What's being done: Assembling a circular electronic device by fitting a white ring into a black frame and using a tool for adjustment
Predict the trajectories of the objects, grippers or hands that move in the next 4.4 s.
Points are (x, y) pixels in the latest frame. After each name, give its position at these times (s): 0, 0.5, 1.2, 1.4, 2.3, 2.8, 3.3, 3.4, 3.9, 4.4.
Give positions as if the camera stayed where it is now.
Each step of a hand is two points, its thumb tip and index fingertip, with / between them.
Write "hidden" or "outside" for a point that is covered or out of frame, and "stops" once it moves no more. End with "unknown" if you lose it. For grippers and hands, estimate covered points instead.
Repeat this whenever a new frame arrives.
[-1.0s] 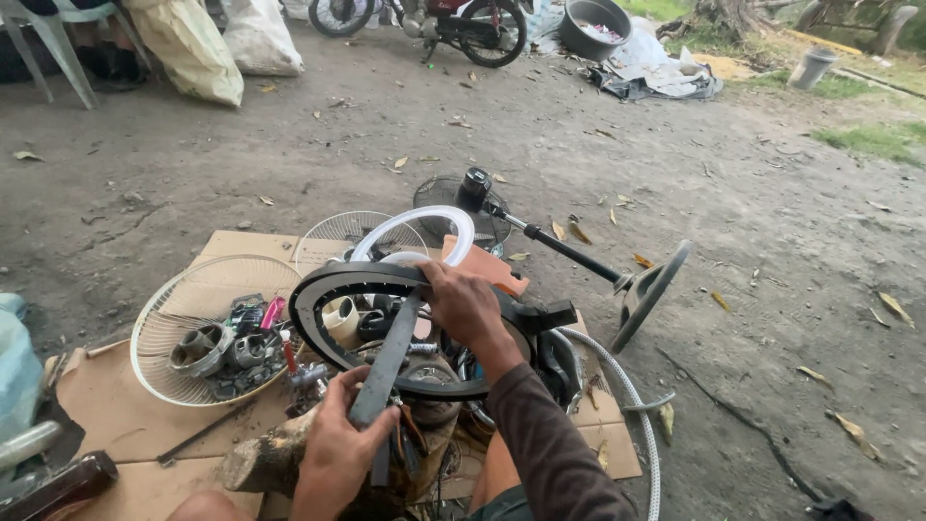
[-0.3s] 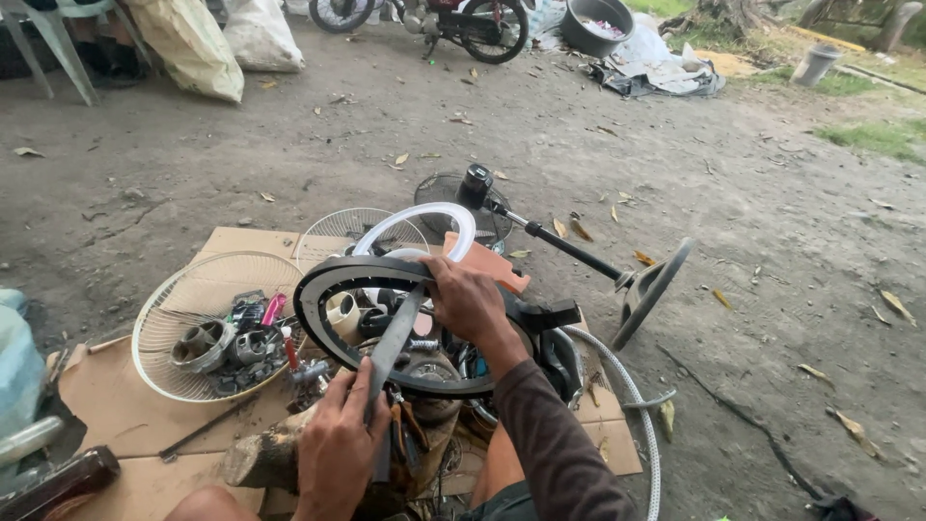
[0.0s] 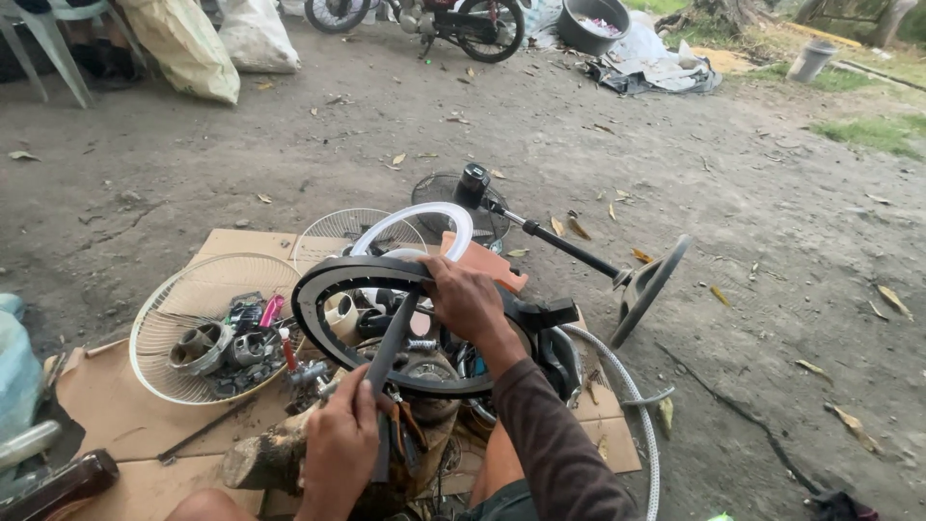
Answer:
left hand: (368, 388)/(369, 363) (373, 392)/(370, 365) (381, 411)/(358, 378) (370, 394)/(347, 372) (386, 403)/(370, 377) (372, 386)/(384, 373) (367, 398)/(359, 365) (365, 399)/(363, 375) (390, 413)/(363, 386) (357, 392)/(368, 407)

